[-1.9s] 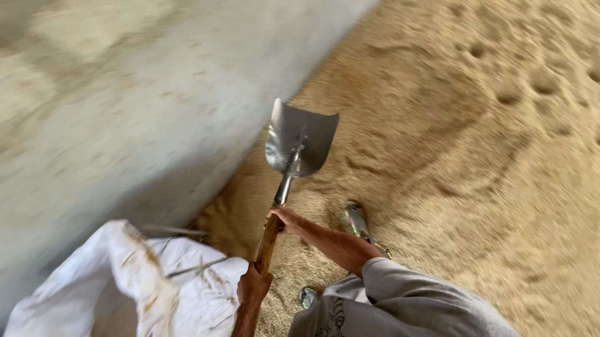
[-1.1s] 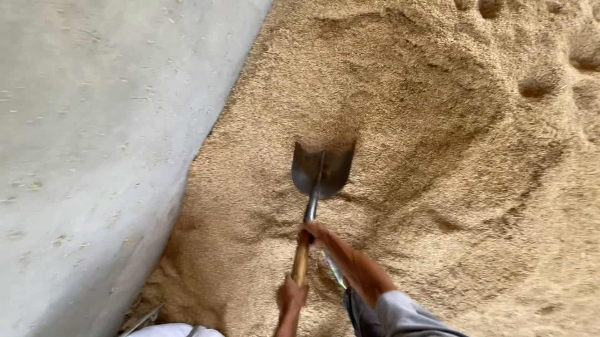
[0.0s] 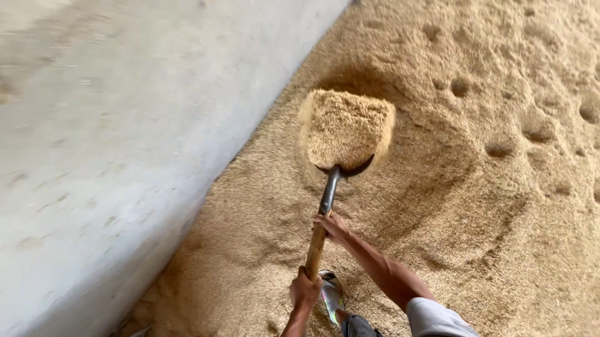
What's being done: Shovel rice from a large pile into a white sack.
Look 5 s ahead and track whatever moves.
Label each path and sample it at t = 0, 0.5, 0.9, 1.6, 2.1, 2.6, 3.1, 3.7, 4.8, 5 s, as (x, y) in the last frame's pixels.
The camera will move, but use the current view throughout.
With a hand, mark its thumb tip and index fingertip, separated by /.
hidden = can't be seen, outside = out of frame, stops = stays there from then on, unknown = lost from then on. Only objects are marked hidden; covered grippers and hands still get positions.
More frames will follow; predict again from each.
metal shovel with wooden handle: (328, 195) (275, 265) outside outside outside outside outside (259, 306) (260, 300) (292, 247)
left hand: (316, 276)/(309, 270) outside outside outside outside outside outside outside outside outside
right hand: (312, 216)/(318, 215) (263, 295)/(268, 291) outside outside outside outside outside outside outside (277, 286)/(278, 291)

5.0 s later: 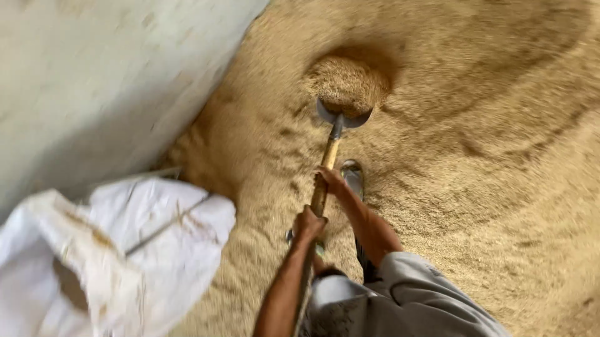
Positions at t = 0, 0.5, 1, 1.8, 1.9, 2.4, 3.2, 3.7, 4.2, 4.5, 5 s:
metal shovel with wooden handle: (336, 131) (288, 209) (258, 213) (312, 109) (316, 107) (306, 109) (114, 262) outside outside (53, 280) (241, 188)
left hand: (323, 221)/(314, 213) (289, 318)/(273, 308) (270, 311)/(255, 306) (308, 197)/(294, 189) (307, 199)/(296, 192) (311, 225)/(299, 217) outside outside outside outside (245, 321)/(235, 310)
right hand: (315, 167)/(315, 171) (271, 252)/(272, 257) (248, 261)/(251, 262) (292, 150)/(293, 155) (293, 157)/(295, 162) (290, 174)/(293, 175) (174, 326)/(179, 320) outside outside outside (224, 247)/(230, 247)

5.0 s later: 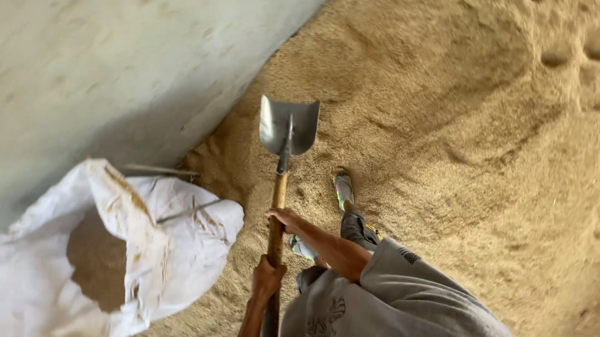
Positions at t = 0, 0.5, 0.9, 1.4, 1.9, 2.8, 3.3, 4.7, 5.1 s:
metal shovel with wooden handle: (284, 161) (333, 174) (354, 122) (361, 95) (354, 87) (241, 108) (114, 200) (224, 160) (299, 167)
left hand: (285, 267)/(274, 261) (307, 251)/(298, 243) (331, 190)/(315, 183) (334, 166)/(325, 160) (325, 172)/(318, 168) (274, 217)/(262, 216) (208, 270)/(203, 278) (211, 280)/(200, 272) (238, 233)/(232, 222)
right hand: (264, 212)/(268, 214) (306, 207)/(306, 210) (327, 160)/(327, 163) (335, 130)/(334, 135) (326, 130)/(326, 135) (244, 170)/(247, 172) (154, 246)/(159, 245) (202, 190)/(206, 191) (274, 178)/(273, 182)

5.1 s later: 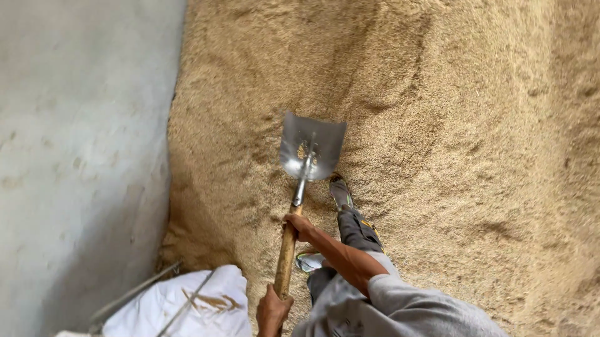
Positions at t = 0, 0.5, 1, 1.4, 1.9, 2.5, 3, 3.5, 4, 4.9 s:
metal shovel with wooden handle: (299, 193) (321, 166) (342, 81) (331, 89) (332, 94) (278, 144) (190, 236) outside outside (332, 161)
left hand: (292, 297)/(277, 289) (301, 236)/(289, 230) (328, 152)/(316, 146) (321, 160)/(311, 155) (318, 169)/(307, 163) (312, 237)/(301, 238) (299, 288)/(290, 293) outside outside (298, 235)/(285, 222)
right hand: (282, 218)/(284, 222) (302, 187)/(304, 189) (327, 105)/(328, 107) (320, 107)/(321, 110) (316, 119)/(320, 120) (276, 179)/(279, 180) (217, 262)/(219, 258) outside outside (308, 180)/(308, 183)

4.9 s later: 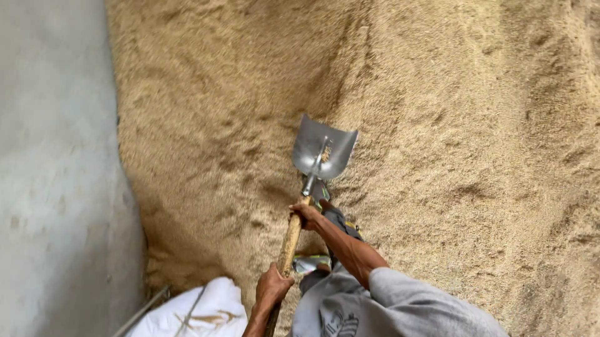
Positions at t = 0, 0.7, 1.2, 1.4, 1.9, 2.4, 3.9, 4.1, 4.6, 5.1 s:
metal shovel with wooden handle: (309, 184) (339, 94) (339, 80) (329, 86) (289, 126) (237, 212) outside outside (232, 249) (292, 191)
left hand: (291, 281)/(274, 266) (313, 162)/(305, 155) (313, 156)/(307, 150) (311, 168)/(302, 162) (305, 223)/(291, 219) (313, 298)/(299, 299) outside outside outside (316, 274)/(303, 269)
right hand: (288, 207)/(289, 210) (319, 113)/(318, 116) (318, 109)/(317, 104) (311, 115)/(314, 118) (282, 163)/(285, 162) (255, 250)/(257, 246) outside outside (248, 291)/(250, 281) (286, 219)/(291, 220)

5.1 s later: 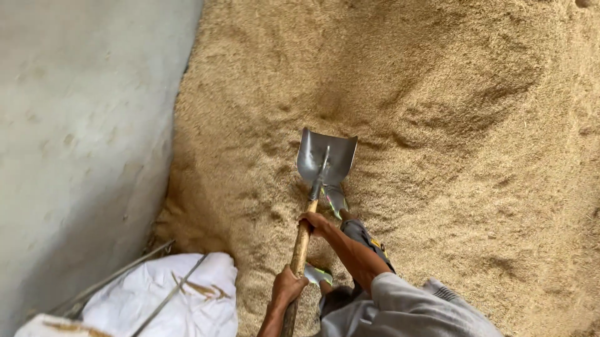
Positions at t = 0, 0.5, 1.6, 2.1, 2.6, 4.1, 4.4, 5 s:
metal shovel with wooden handle: (315, 191) (331, 157) (319, 120) (240, 193) (117, 332) (115, 286) (198, 215) (228, 144)
left hand: (306, 280)/(295, 269) (312, 235)/(299, 224) (316, 219)/(308, 214) (292, 298)/(276, 294) outside outside (222, 323)/(213, 318) (242, 231)/(233, 226)
right hand: (298, 215)/(302, 218) (313, 182)/(313, 184) (305, 158)/(308, 161) (247, 232)/(250, 231) outside (135, 334)/(144, 318) (197, 254)/(204, 250) (224, 180)/(229, 179)

